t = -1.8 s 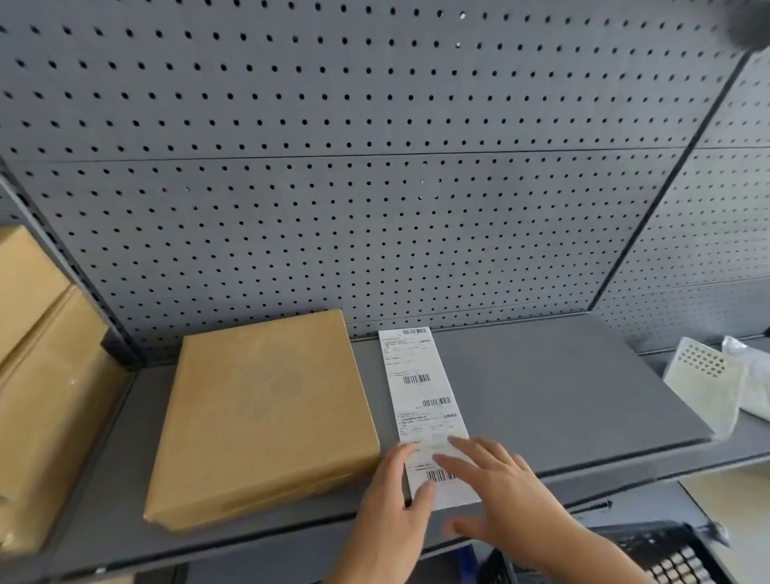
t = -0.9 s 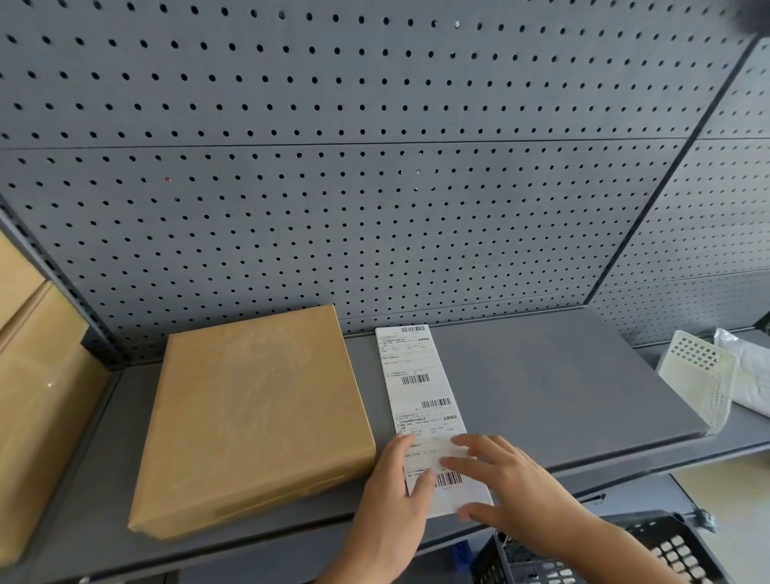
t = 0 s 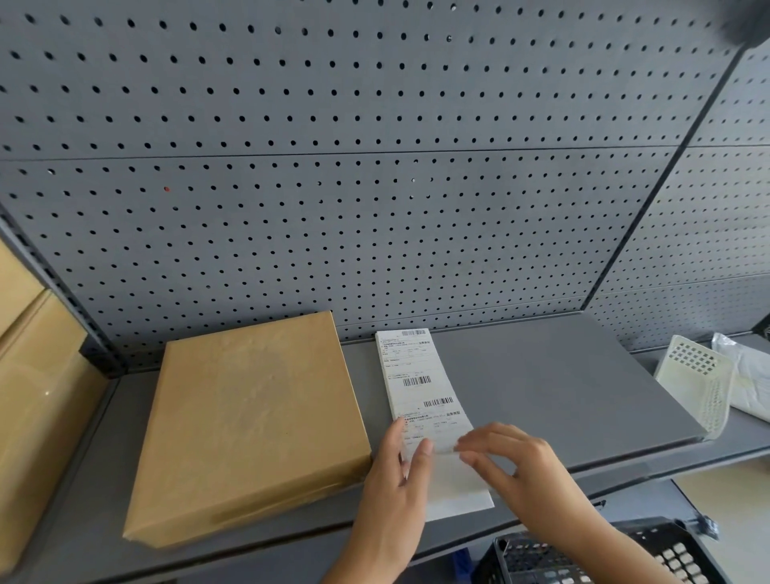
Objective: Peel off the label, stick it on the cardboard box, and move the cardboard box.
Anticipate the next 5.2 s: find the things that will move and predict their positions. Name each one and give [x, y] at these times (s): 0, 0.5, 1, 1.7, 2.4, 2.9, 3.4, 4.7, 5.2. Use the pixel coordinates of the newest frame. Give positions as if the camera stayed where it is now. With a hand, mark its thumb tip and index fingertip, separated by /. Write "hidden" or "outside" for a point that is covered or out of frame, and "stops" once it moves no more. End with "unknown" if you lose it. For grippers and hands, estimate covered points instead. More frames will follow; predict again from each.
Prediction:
white shipping label: [436, 431] [453, 405] [456, 445] [449, 440] [452, 434] [433, 430] [415, 420] [536, 403] [372, 429]
white shipping label: [410, 362] [413, 349] [431, 342] [426, 338] [424, 334] [421, 332] [432, 329] [411, 358] [400, 360]
white label backing strip: [423, 403] [432, 383] [450, 380] [434, 382] [433, 379] [429, 381] [430, 386] [425, 423] [406, 415]
left hand: [428, 439]/[410, 411] [411, 386]/[429, 394] [430, 384]/[446, 381] [427, 365]/[442, 365] [430, 371]/[437, 369] [421, 370]/[424, 364] [407, 361]/[416, 355] [407, 373]/[407, 367] [364, 385]/[369, 382]
right hand: [464, 458]/[456, 455] [504, 440]/[488, 433] [511, 438]/[489, 425] [451, 381]/[451, 373] [441, 384]/[438, 372] [442, 382]/[435, 376] [480, 385]/[476, 383] [629, 348]/[617, 341] [387, 336]/[369, 327]

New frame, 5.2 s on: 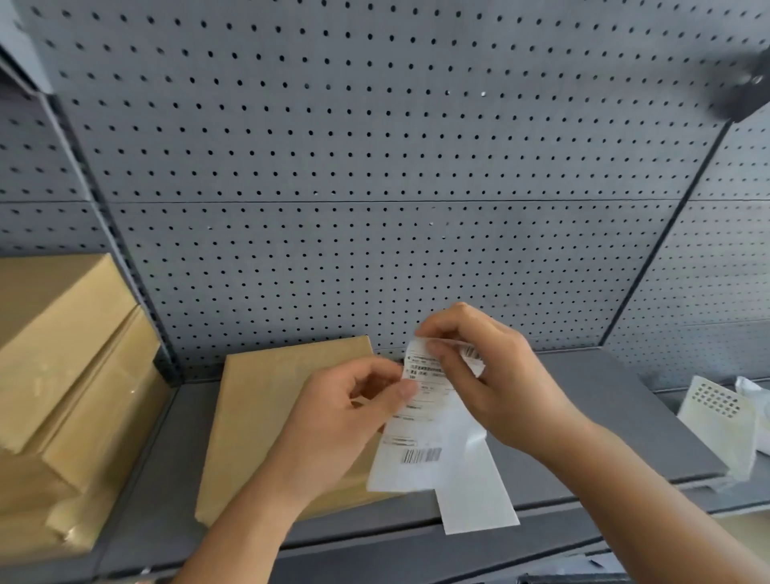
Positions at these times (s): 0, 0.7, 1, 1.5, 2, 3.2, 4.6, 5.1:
large flat cardboard box: [286, 415] [286, 415] [286, 415] [286, 415] [286, 415] [286, 415] [286, 415] [299, 434]
white shipping label: [423, 419] [308, 412] [301, 407] [306, 408] [306, 413] [298, 410] stops
left hand: [418, 383]/[421, 381] [273, 383]/[281, 384] [264, 384]/[272, 387] [274, 385]/[269, 380] [277, 383]/[268, 368] [288, 417]/[290, 379] [238, 474]/[216, 423] [230, 456]/[241, 443]
right hand: [435, 346]/[422, 338] [342, 379]/[336, 391] [331, 373]/[328, 384] [332, 378]/[335, 384] [337, 382]/[342, 378] [290, 424]/[293, 390] [360, 469]/[366, 422] [389, 432]/[378, 428]

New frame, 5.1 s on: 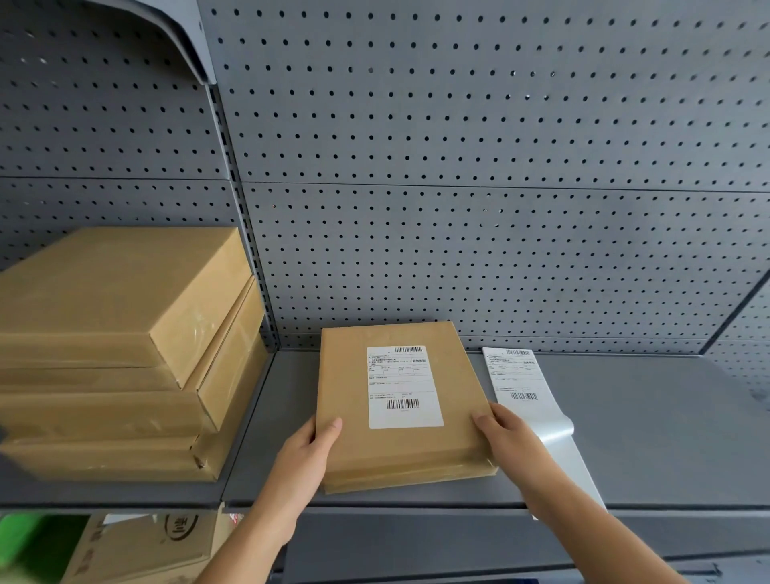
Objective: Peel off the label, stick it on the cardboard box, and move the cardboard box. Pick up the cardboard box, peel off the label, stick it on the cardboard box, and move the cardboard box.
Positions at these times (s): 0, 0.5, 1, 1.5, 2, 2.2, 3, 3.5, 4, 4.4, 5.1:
large flat cardboard box: [399, 403] [548, 364] [703, 396] [692, 405] [686, 403] stops
smaller cardboard box: [123, 301] [123, 301] [123, 301] [123, 301] [123, 301] [123, 301] [123, 301] [118, 297] [334, 303] [413, 341] [399, 394]
white shipping label: [403, 387] [558, 349] [719, 378] [705, 393] stops
left hand: [342, 415]/[346, 405] [486, 375]/[491, 368] [665, 398]/[649, 395] [670, 414]/[617, 402] [553, 297]/[521, 271] [463, 236]/[432, 208] outside outside [224, 289]/[223, 306] [333, 336]/[327, 335] [338, 396]/[317, 393]
right hand: [483, 413]/[469, 409] [658, 393]/[640, 385] outside outside [699, 346]/[699, 326] [601, 303]/[599, 280] [241, 260]/[252, 240] [186, 288]/[189, 289] [424, 294]/[408, 286] [498, 341]/[480, 327] [474, 408]/[462, 385]

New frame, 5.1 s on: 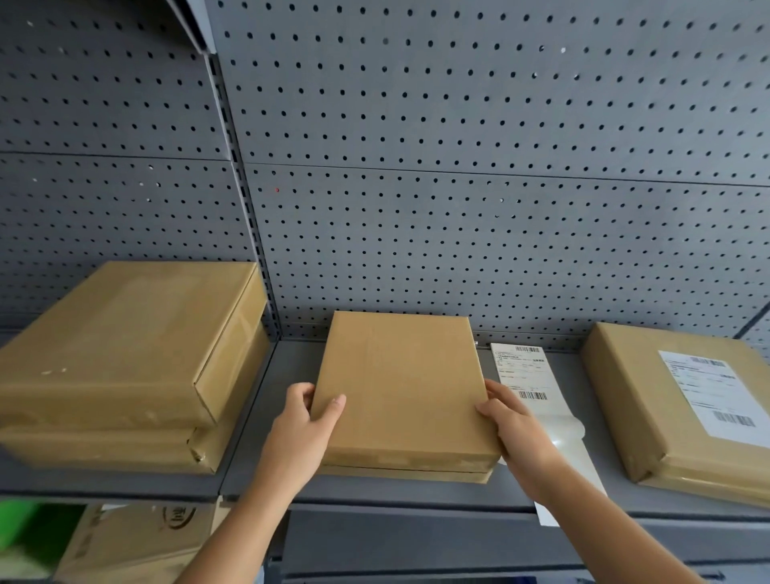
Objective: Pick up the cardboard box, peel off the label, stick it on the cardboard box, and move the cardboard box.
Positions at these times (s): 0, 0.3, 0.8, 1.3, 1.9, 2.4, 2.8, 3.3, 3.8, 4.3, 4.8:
white shipping label: [525, 373] [525, 373] [525, 373] [525, 373] [543, 358] [556, 355] [546, 350] [547, 356] [553, 354] [555, 354] [556, 340]
white label backing strip: [558, 431] [558, 431] [548, 424] [545, 429] [568, 428] [579, 436] [586, 456] [584, 460] [583, 469] [571, 456] [584, 426]
left hand: [341, 392]/[319, 388] [341, 384]/[313, 369] [415, 360]/[396, 327] [509, 383]/[501, 357] [559, 386]/[551, 398] [567, 391]/[572, 397] [576, 398]/[593, 405] [573, 402]/[581, 415] [580, 405]/[573, 403] [568, 397]/[576, 401] [552, 394]/[556, 393]
right hand: [482, 408]/[470, 384] [507, 400]/[499, 381] [561, 428]/[567, 397] [572, 433]/[564, 406] [584, 410]/[586, 421] [604, 413]/[606, 411] [592, 404]/[586, 393] [596, 404]/[581, 401] [587, 404]/[584, 397] [591, 390]/[584, 394] [608, 363]/[602, 365]

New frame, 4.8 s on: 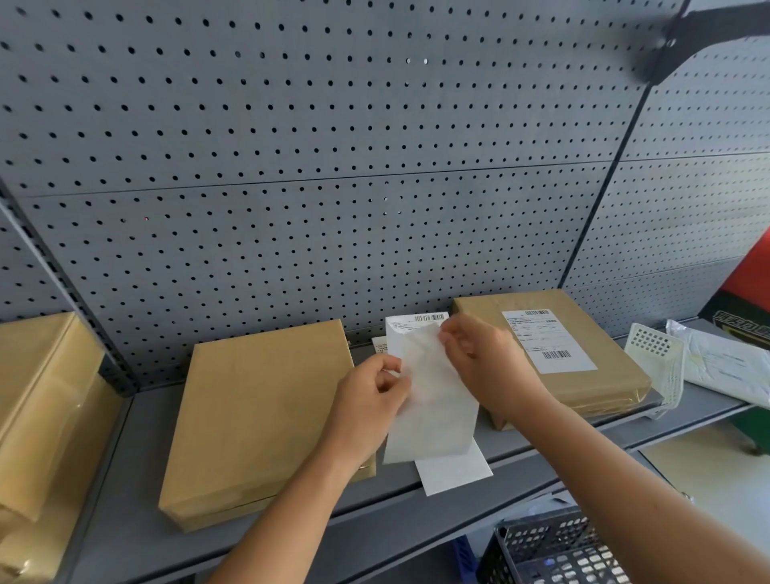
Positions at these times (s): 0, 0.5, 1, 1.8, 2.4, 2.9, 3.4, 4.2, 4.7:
white shipping label: [417, 323] [431, 354] [433, 321] [435, 296] [448, 262] [389, 313] [306, 351] [272, 389] [280, 395]
white label backing strip: [431, 397] [435, 391] [440, 389] [438, 374] [444, 387] [424, 389] stops
left hand: [406, 375]/[410, 373] [422, 339]/[426, 347] [424, 354]/[424, 356] [421, 339]/[430, 344] [432, 371]/[437, 374] [345, 304]/[380, 321] [275, 342]/[288, 344] [235, 382]/[244, 396] [246, 386]/[230, 368]
right hand: [445, 335]/[441, 338] [439, 331]/[437, 331] [465, 329]/[464, 343] [472, 278]/[463, 280] [487, 258]/[477, 260] [426, 334]/[416, 326] [338, 375]/[332, 331] [298, 368]/[295, 383] [305, 372]/[308, 369]

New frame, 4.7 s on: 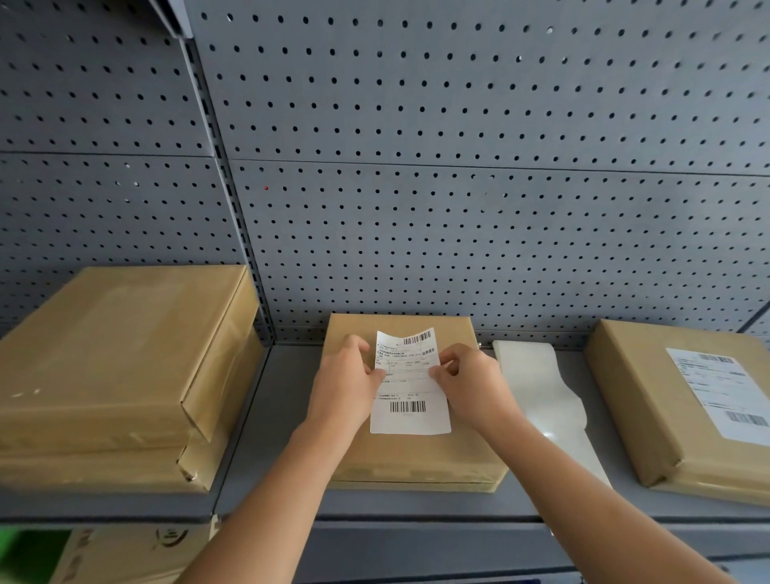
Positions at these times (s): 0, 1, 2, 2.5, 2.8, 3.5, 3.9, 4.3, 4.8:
smaller cardboard box: [407, 401] [407, 401] [407, 401] [407, 401] [407, 401] [374, 414] [404, 410] [568, 370] outside
white shipping label: [409, 383] [403, 387] [405, 387] [402, 390] [403, 397] [377, 399] [410, 389] [579, 346] outside
left hand: [380, 367]/[366, 345] [396, 367]/[395, 334] [394, 404]/[393, 363] [398, 452]/[401, 392] [381, 480]/[386, 402] [296, 427]/[258, 398] [315, 418]/[307, 427] [470, 376]/[448, 384] [735, 380]/[689, 390]
right hand: [438, 366]/[439, 363] [408, 371]/[406, 344] [422, 406]/[418, 373] [405, 460]/[397, 407] [433, 473]/[426, 421] [452, 457]/[465, 436] [500, 435]/[485, 419] [709, 398]/[693, 373] outside

